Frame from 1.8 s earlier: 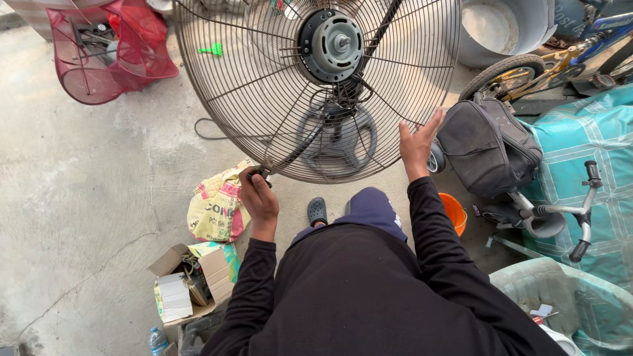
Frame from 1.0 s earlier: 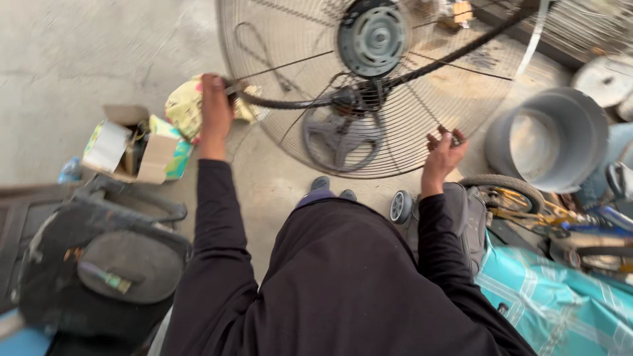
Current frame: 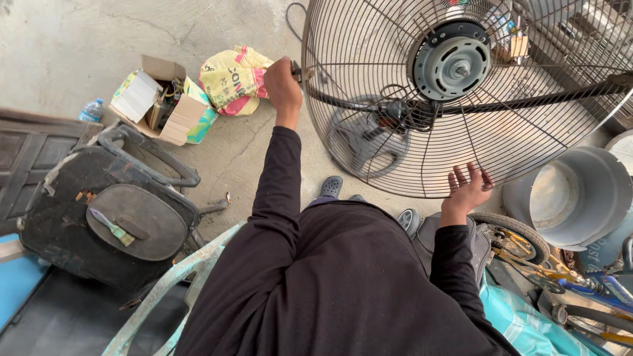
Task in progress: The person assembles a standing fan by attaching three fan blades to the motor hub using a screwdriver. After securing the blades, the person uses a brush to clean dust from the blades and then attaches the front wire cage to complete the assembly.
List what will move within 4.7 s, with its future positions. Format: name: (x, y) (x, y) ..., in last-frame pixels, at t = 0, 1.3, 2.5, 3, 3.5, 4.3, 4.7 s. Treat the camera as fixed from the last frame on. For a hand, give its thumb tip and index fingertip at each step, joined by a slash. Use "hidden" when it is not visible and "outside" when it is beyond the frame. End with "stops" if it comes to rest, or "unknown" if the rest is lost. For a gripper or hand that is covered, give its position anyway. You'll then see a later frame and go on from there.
standing fan with rear wire cage: (438, 84) (471, 103) (486, 84) (483, 90) (521, 99) (494, 145) (494, 145)
left hand: (289, 64)/(288, 69) (268, 65)/(271, 65) (280, 57)/(283, 58) (290, 61)/(290, 62) (354, 80)/(342, 73) outside outside
right hand: (480, 171)/(483, 171) outside/(612, 120) outside (626, 94)/(605, 91) outside/(607, 104) outside outside

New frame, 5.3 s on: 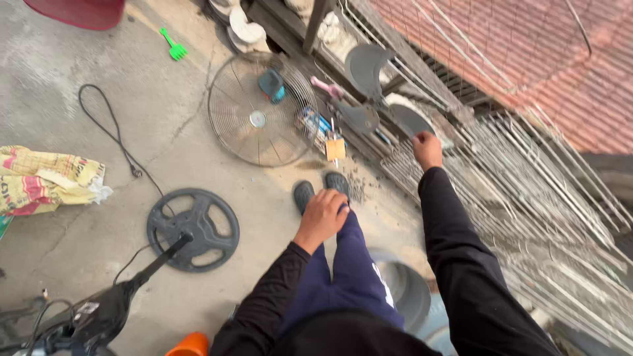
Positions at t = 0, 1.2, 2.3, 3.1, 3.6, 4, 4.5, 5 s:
three-blade metal fan propeller: (379, 101) (344, 113) outside outside outside outside outside outside
left hand: (348, 213)/(346, 205) (337, 227)/(331, 221) outside outside outside outside outside outside
right hand: (414, 137)/(416, 135) (399, 109)/(412, 114) outside outside outside outside outside outside

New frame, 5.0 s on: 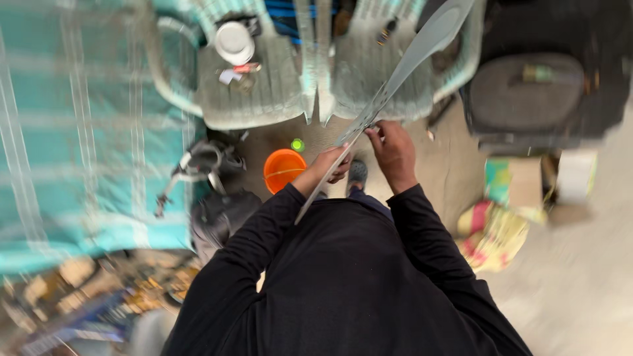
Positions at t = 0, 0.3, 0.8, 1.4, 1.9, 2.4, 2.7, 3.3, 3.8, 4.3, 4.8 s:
three-blade metal fan propeller: (368, 119) (337, 92) (304, 87) (284, 128) (277, 130) (268, 140) (290, 172) (374, 220) (327, 213) (335, 224) (344, 246)
screwdriver with red, white and black handle: (246, 68) (246, 68) (246, 68) (246, 68) (236, 43) (277, 63) (300, 115) (340, 200) (330, 195) (319, 190) (335, 144)
left hand: (346, 142)/(344, 160) (329, 126)/(332, 137) (313, 128)/(321, 130) (303, 144)/(307, 143) (294, 133)/(297, 128) (290, 145)/(293, 134) (316, 175)/(312, 167) (395, 210)/(390, 199) (363, 224)/(355, 202) (336, 247)/(324, 238) (341, 264)/(328, 263)
right hand: (367, 130)/(376, 126) (345, 98)/(347, 93) (314, 92)/(315, 85) (270, 73)/(269, 74) (239, 44)/(239, 30) (283, 61)/(278, 68) (309, 123)/(304, 125) (368, 211)/(362, 223) (328, 207)/(321, 220) (329, 208)/(332, 224) (353, 119)/(331, 143)

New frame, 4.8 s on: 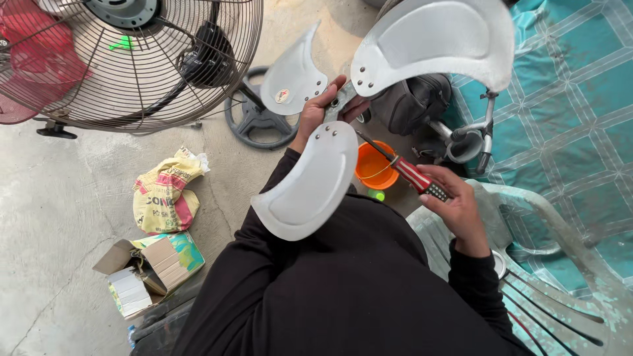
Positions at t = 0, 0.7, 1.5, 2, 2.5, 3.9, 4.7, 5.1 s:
three-blade metal fan propeller: (339, 102) (338, 109) (336, 111) (338, 110) (333, 108) (322, 104) (328, 96) (314, 92)
screwdriver with red, white and black handle: (408, 172) (391, 150) (369, 119) (357, 112) (360, 107) (357, 63) (362, 66) (386, 57)
left hand: (331, 86)/(343, 78) (332, 99)/(343, 95) (331, 100)/(343, 95) (332, 102)/(343, 97) (327, 95)/(339, 93) (321, 91)/(328, 87) (321, 95)/(322, 89) (287, 90)/(312, 76)
right hand: (423, 197)/(423, 168) (400, 164)/(418, 144) (372, 129)/(405, 114) (359, 126)/(375, 101) (376, 121)/(382, 86) (352, 50)/(372, 8) (356, 87)/(382, 18) (371, 75)/outside

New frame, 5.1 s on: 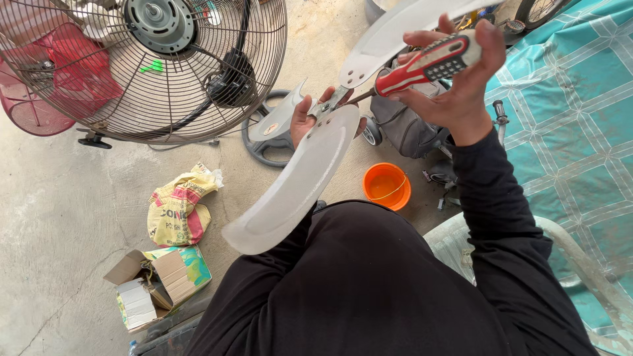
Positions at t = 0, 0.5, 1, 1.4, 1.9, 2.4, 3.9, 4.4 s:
three-blade metal fan propeller: (329, 105) (324, 101) (346, 110) (347, 114) (349, 120) (358, 127) (352, 130) (350, 127)
screwdriver with red, white and black handle: (408, 75) (428, 81) (424, 110) (413, 118) (412, 123) (423, 120) (415, 135) (407, 137)
left hand: (304, 101)/(329, 90) (305, 107)/(337, 95) (332, 109)/(339, 135) (335, 114)/(343, 136) (338, 122)/(341, 139) (346, 127)/(347, 146) (340, 132)/(341, 149) (338, 130)/(340, 148)
right hand: (387, 93)/(476, 29) (408, 94)/(509, 49) (477, 96)/(465, 94) (458, 111)/(444, 95) (458, 107)/(427, 117) (477, 97)/(455, 97) (489, 115)/(445, 110) (475, 116)/(440, 117)

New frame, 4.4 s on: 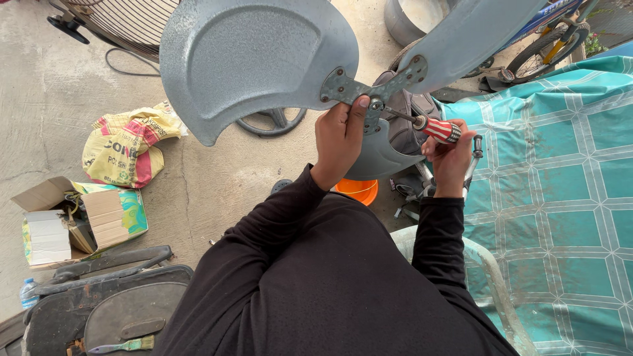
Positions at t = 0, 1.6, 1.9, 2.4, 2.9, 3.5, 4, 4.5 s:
three-blade metal fan propeller: (376, 103) outside outside outside outside outside outside outside
screwdriver with red, white and black handle: (430, 126) (379, 48) (268, 18) (268, 35) (268, 51) stops
left hand: (365, 102)/(357, 121) outside outside outside outside outside outside outside
right hand: (480, 131)/(446, 125) (375, 66)/(371, 54) (278, 29)/(272, 12) (245, 30)/(237, 21) outside outside outside outside

